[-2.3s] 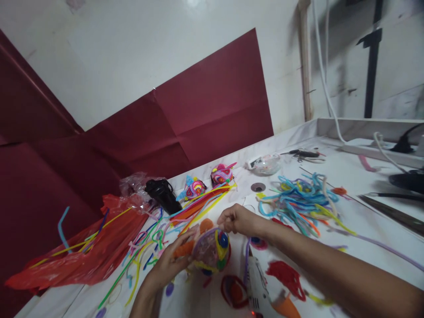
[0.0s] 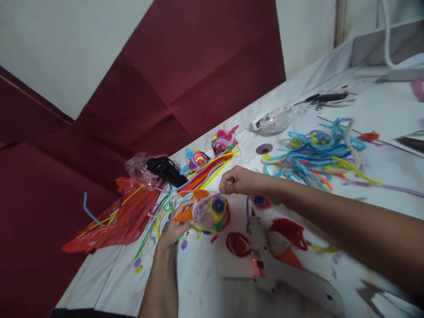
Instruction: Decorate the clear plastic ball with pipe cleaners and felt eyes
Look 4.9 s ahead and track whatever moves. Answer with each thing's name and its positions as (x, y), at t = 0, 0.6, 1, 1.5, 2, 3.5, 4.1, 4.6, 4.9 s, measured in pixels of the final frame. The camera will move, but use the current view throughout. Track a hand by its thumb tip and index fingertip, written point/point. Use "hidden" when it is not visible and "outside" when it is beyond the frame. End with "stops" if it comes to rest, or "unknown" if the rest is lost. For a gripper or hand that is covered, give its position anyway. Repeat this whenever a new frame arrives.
light purple pipe cleaner: (248, 204) (244, 205) (213, 193) (212, 196) (213, 195) (218, 197) stops
left hand: (196, 221)/(195, 201) (193, 221)/(192, 201) (192, 222)/(192, 204) (193, 223)/(192, 206) (194, 222)/(191, 209) (178, 212)/(195, 207) (207, 199)/(196, 205) (207, 201)/(200, 199) (207, 203)/(201, 198)
right hand: (225, 192)/(223, 193) (221, 187)/(217, 189) (218, 188)/(216, 191) (219, 191)/(216, 195) (220, 192)/(217, 196) (219, 200)/(221, 200) (220, 199)/(221, 200) (222, 197)/(222, 199) (222, 195)/(222, 198)

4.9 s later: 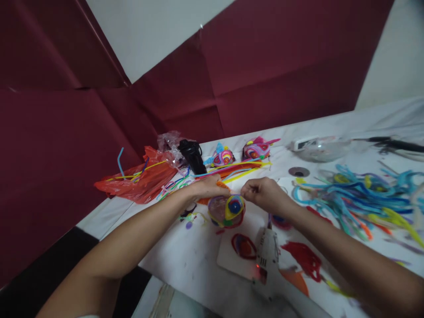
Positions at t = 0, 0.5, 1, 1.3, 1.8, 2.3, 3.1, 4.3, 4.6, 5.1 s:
light purple pipe cleaner: (240, 195) (238, 194) (235, 191) (234, 192) (246, 191) (246, 193) (239, 193) (237, 196) (234, 204) (216, 203)
right hand: (244, 196)/(242, 199) (245, 196)/(238, 197) (243, 193)/(238, 196) (242, 193)/(239, 197) (247, 179)/(245, 188) (253, 192)/(250, 192) (245, 188)/(245, 194) (236, 199)/(230, 200) (238, 205)/(228, 206) (226, 218)/(216, 208)

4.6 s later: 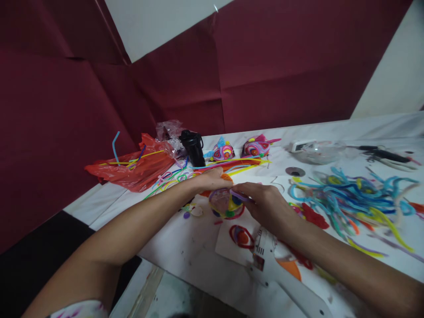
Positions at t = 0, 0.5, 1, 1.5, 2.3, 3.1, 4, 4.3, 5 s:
clear plastic ball with colorful decorations: (225, 202) (221, 199) (217, 197) (221, 199) (227, 203) stops
light purple pipe cleaner: (237, 195) (220, 193) (215, 195) (216, 195) (225, 214) (223, 214) (207, 201) (209, 209) (212, 215)
right hand: (241, 196)/(230, 197) (230, 208)/(220, 197) (224, 208)/(217, 195) (213, 225)/(218, 197) (243, 198)/(233, 198) (237, 186)/(236, 190) stops

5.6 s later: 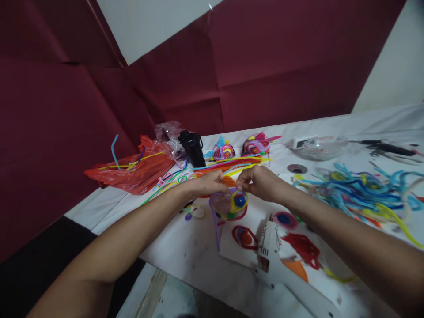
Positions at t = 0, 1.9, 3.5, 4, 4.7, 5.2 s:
light purple pipe cleaner: (215, 217) (210, 212) (275, 211) (273, 219) (268, 222) (266, 227)
white hot glue gun: (274, 263) (274, 263) (274, 263) (274, 263) (274, 263) (301, 278)
left hand: (228, 191)/(223, 184) (232, 188)/(226, 180) (233, 192)/(223, 186) stops
right hand: (242, 186)/(239, 190) (329, 313)/(309, 274) (299, 203)/(302, 205) (340, 270)/(334, 260) (319, 299)/(275, 247) (311, 298)/(280, 269)

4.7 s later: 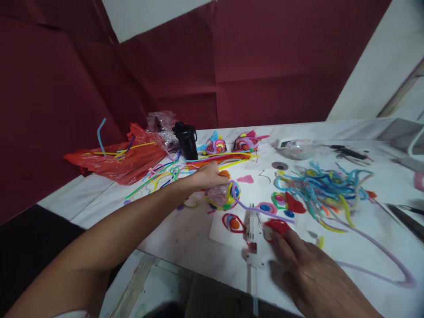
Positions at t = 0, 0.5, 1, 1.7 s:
white hot glue gun: (259, 248) (278, 253) (276, 229) (273, 195)
right hand: (292, 268)/(260, 229) (287, 266)/(264, 246) unknown

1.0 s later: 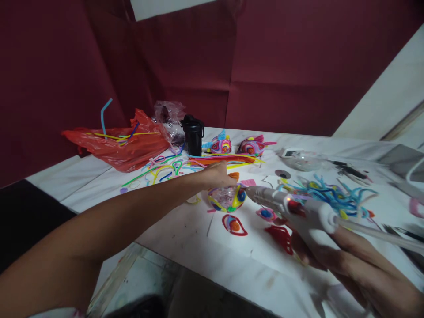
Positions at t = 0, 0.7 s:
white hot glue gun: (282, 236) (285, 201)

